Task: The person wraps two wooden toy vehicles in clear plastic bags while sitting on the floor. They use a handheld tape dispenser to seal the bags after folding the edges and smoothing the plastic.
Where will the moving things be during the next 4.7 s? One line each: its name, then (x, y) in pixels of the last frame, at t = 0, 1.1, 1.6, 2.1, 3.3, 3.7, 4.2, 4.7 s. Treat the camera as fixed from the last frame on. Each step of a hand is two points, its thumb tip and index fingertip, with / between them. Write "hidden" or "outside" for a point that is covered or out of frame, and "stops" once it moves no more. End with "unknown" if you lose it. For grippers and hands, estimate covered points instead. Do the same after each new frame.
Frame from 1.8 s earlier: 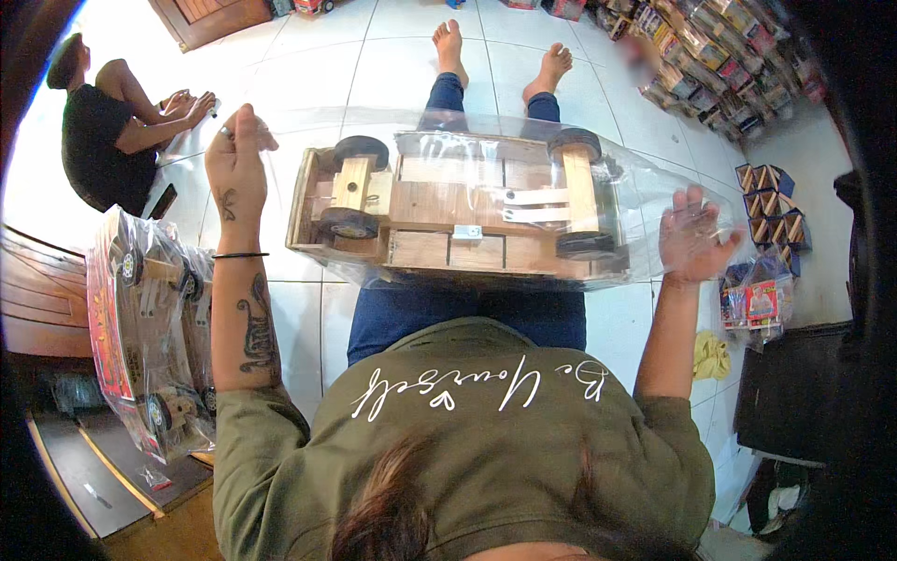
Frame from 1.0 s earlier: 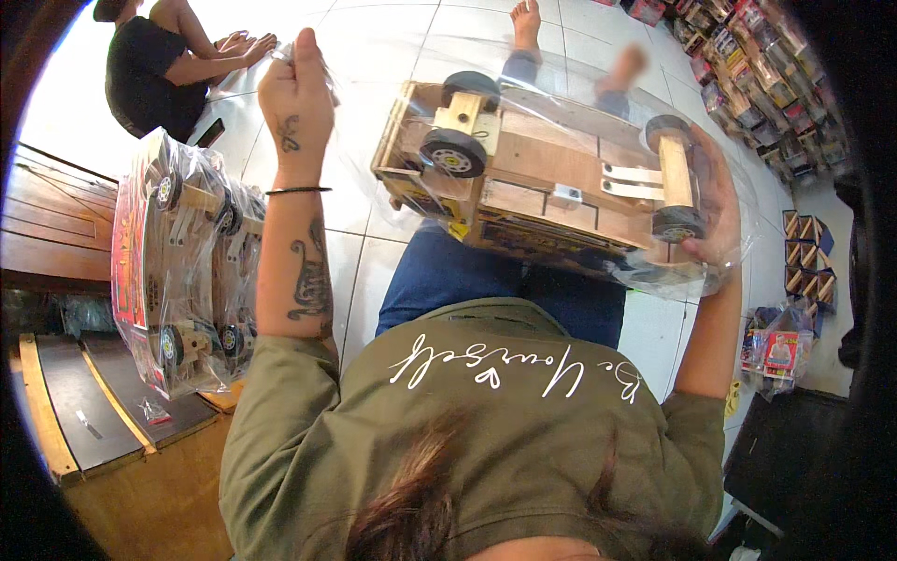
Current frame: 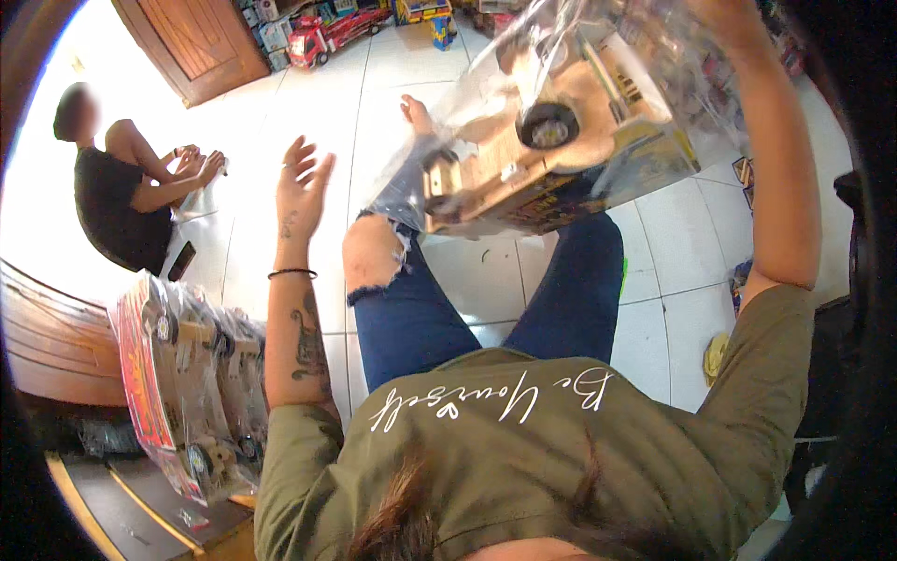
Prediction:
wooden Batman toy truck in a clear plastic bag: (561, 140) (464, 195) (448, 198) (448, 193) (514, 193) (504, 193) (496, 203) (494, 192)
left hand: (332, 154)/(301, 137) (319, 172)/(347, 169) (322, 182)/(344, 178) (323, 178)/(346, 176) (411, 193)/(435, 178) (430, 198)/(434, 171) (560, 269)/(555, 198) (545, 235)/(488, 157)
right hand: outside (489, 103)/(492, 85) (570, 198)/(536, 206) (580, 204)/(545, 212) (619, 121)/(613, 117) (566, 46)/(575, 15) (529, 131)/(524, 121) (548, 185)/(526, 166)

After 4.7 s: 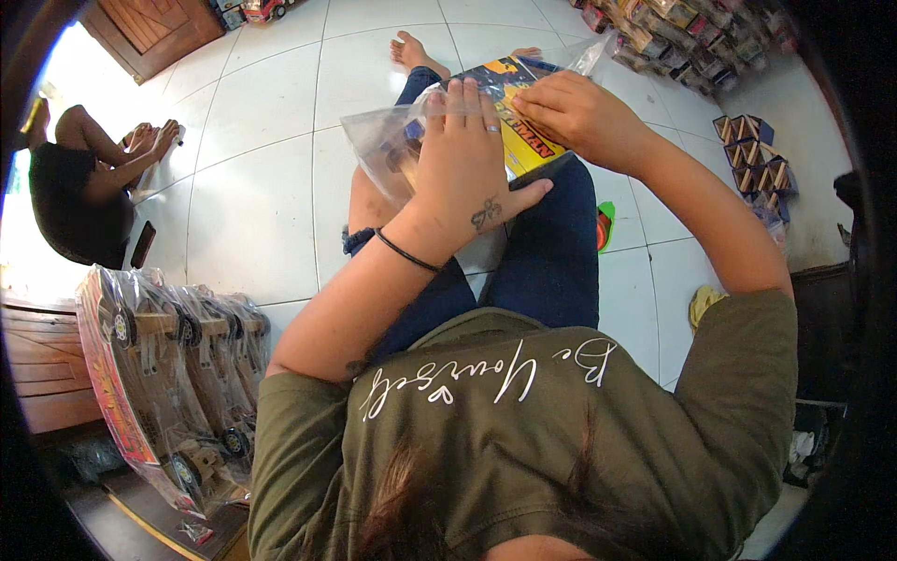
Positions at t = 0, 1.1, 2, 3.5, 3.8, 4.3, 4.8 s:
wooden Batman toy truck in a clear plastic bag: (484, 129) (486, 136) (472, 146) (474, 128) (430, 134) (495, 154) (474, 155)
green and orange tape dispenser: (604, 226) (658, 176) (514, 67) (645, 239) (645, 239) hidden hidden
left hand: (543, 177)/(477, 90) (525, 192)/(528, 146) (521, 185)/(526, 142) (385, 115)/(373, 105) outside (301, 133)/(293, 165) (395, 142)/(371, 96)
right hand: (545, 123)/(520, 101) (671, 173)/(661, 169) (511, 44)/(521, 29) (443, 223)/(530, 141) (466, 255)/(482, 220) (617, 110)/(622, 101) (490, 157)/(487, 145)

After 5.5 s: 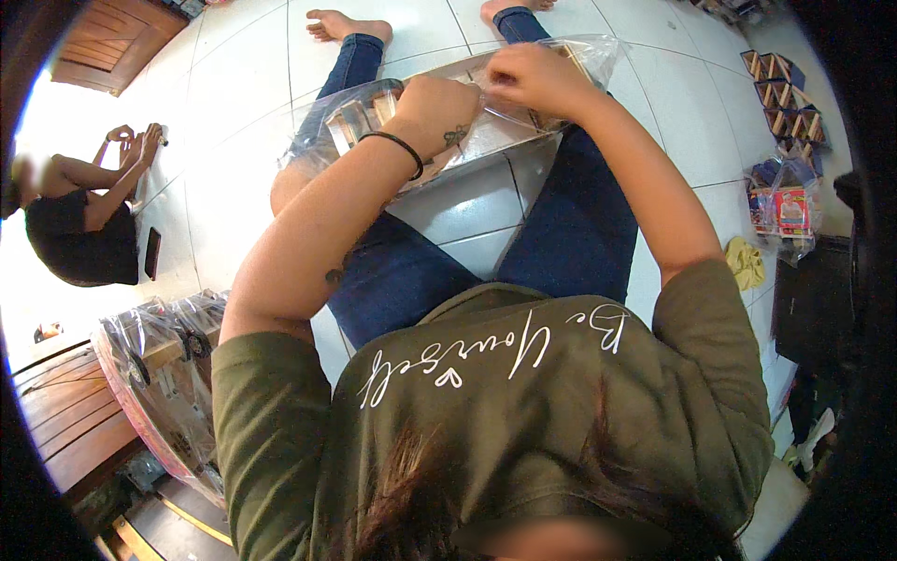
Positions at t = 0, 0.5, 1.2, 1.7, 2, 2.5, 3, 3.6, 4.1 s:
wooden Batman toy truck in a clear plastic bag: (455, 119) (461, 116) (457, 116) (448, 115) (461, 111) (459, 108) (466, 113) (448, 105) (502, 143)
green and orange tape dispenser: hidden (660, 187) (493, 34) (519, 58) (566, 183) (513, 213) (645, 181) (637, 162) (637, 162)
left hand: (479, 110)/(453, 106) (481, 94)/(458, 104) (475, 102)/(471, 105) (489, 94)/(474, 102) (485, 90)/(470, 99) (474, 84)/(459, 90) (482, 65)/(480, 44) (444, 37)/(424, 74) (469, 151)/(440, 107)
right hand: (492, 93)/(499, 83) (650, 185)/(646, 191) (486, 13)/(485, 6) (511, 37)/(512, 16) (584, 208)/(583, 163) (521, 230)/(525, 199) (642, 188)/(653, 189) (458, 157)/(528, 95) (541, 52)/(495, 69)

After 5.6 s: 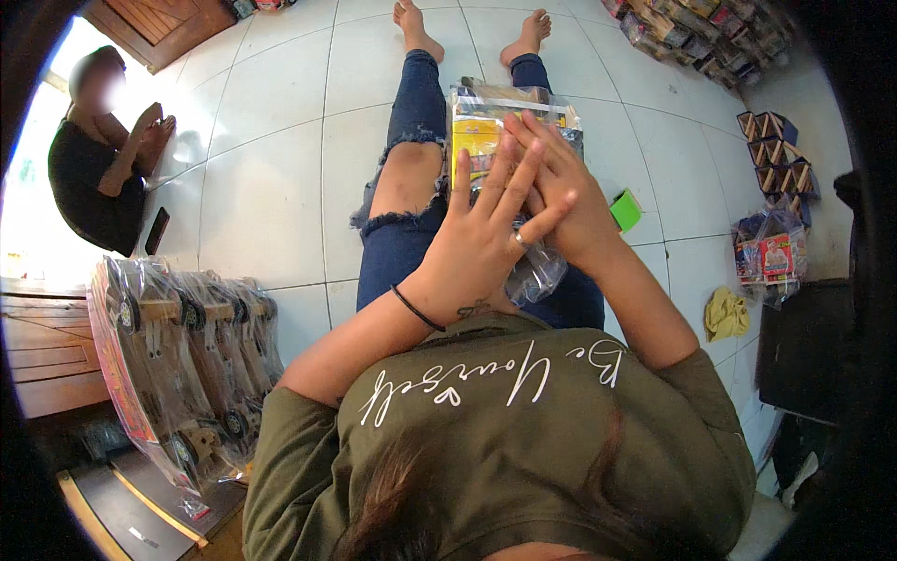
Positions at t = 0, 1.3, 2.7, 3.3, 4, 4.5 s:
wooden Batman toy truck in a clear plastic bag: (516, 175) (514, 184) (519, 175) (499, 170) (501, 115) (520, 153)
green and orange tape dispenser: (625, 210) (461, 111) (599, 206) (606, 196) stops
left hand: (531, 280)/(574, 189) (528, 262)/(541, 162) (465, 208)/(442, 119) (575, 145)/(553, 132) (462, 108)/(427, 66) (473, 161)/(426, 100)
right hand: (515, 184)/(508, 134) (469, 117)/(439, 83) (607, 215)/(612, 200) (604, 210)/(621, 187) (597, 38)/(523, 34) (648, 90)/(587, 61)

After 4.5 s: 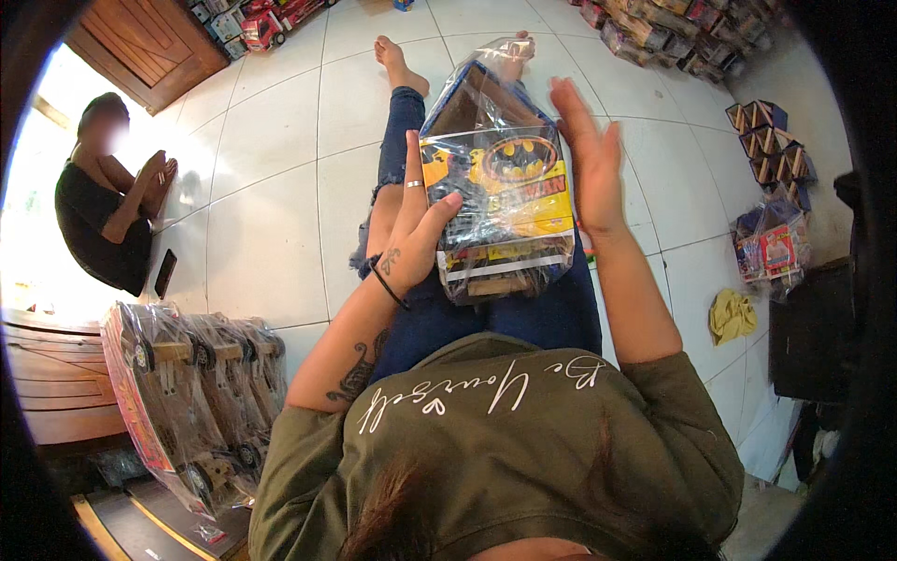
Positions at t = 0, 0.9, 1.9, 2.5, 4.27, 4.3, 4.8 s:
wooden Batman toy truck in a clear plastic bag: (496, 189) (489, 189) (496, 194) (493, 195) (491, 195) (493, 196) (488, 160)
green and orange tape dispenser: (597, 221) (597, 221) (597, 221) (597, 221) (641, 193) (634, 194) (602, 229)
left hand: (450, 202)/(405, 144) (499, 268)/(474, 142) (499, 271)/(526, 175) (504, 263)/(519, 199) (489, 260)/(507, 205) (488, 262)/(507, 208) (579, 262)/(600, 203)
right hand: (616, 109)/(557, 86) (492, 237)/(495, 143) (566, 263)/(561, 167) (605, 200)/(630, 195) (679, 220)/(643, 192) (676, 224)/(641, 195) (610, 236)/(613, 215)

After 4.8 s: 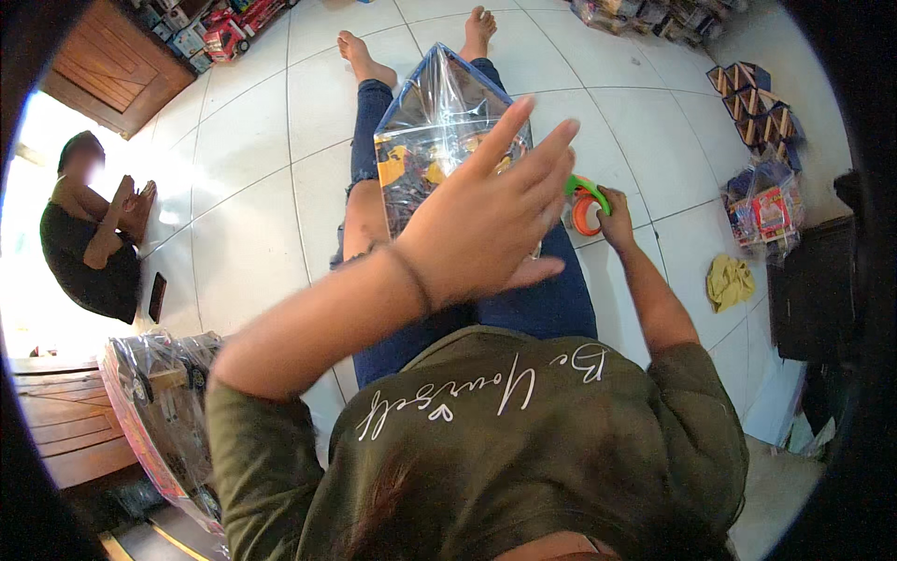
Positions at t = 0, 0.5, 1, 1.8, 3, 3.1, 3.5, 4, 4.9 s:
wooden Batman toy truck in a clear plastic bag: (448, 154) (451, 181) (459, 147) (386, 205) (368, 204) (362, 201) (352, 205) stops
left hand: (556, 252)/(574, 187) (321, 67)/(338, 71) (435, 194)/(343, 89) (456, 285)/(479, 255) (335, 190)/(324, 183) (327, 174)/(328, 179) (328, 159)/(332, 158) (328, 142)/(336, 145) (331, 179)/(324, 176)
right hand: (596, 213)/(596, 191) (513, 69)/(469, 58) (504, 36)/(436, 66) (333, 68)/(324, 89) (361, 150)/(362, 140) (352, 142)/(348, 132) (356, 145)/(350, 136) (349, 136)/(359, 125) (359, 146)/(363, 135)

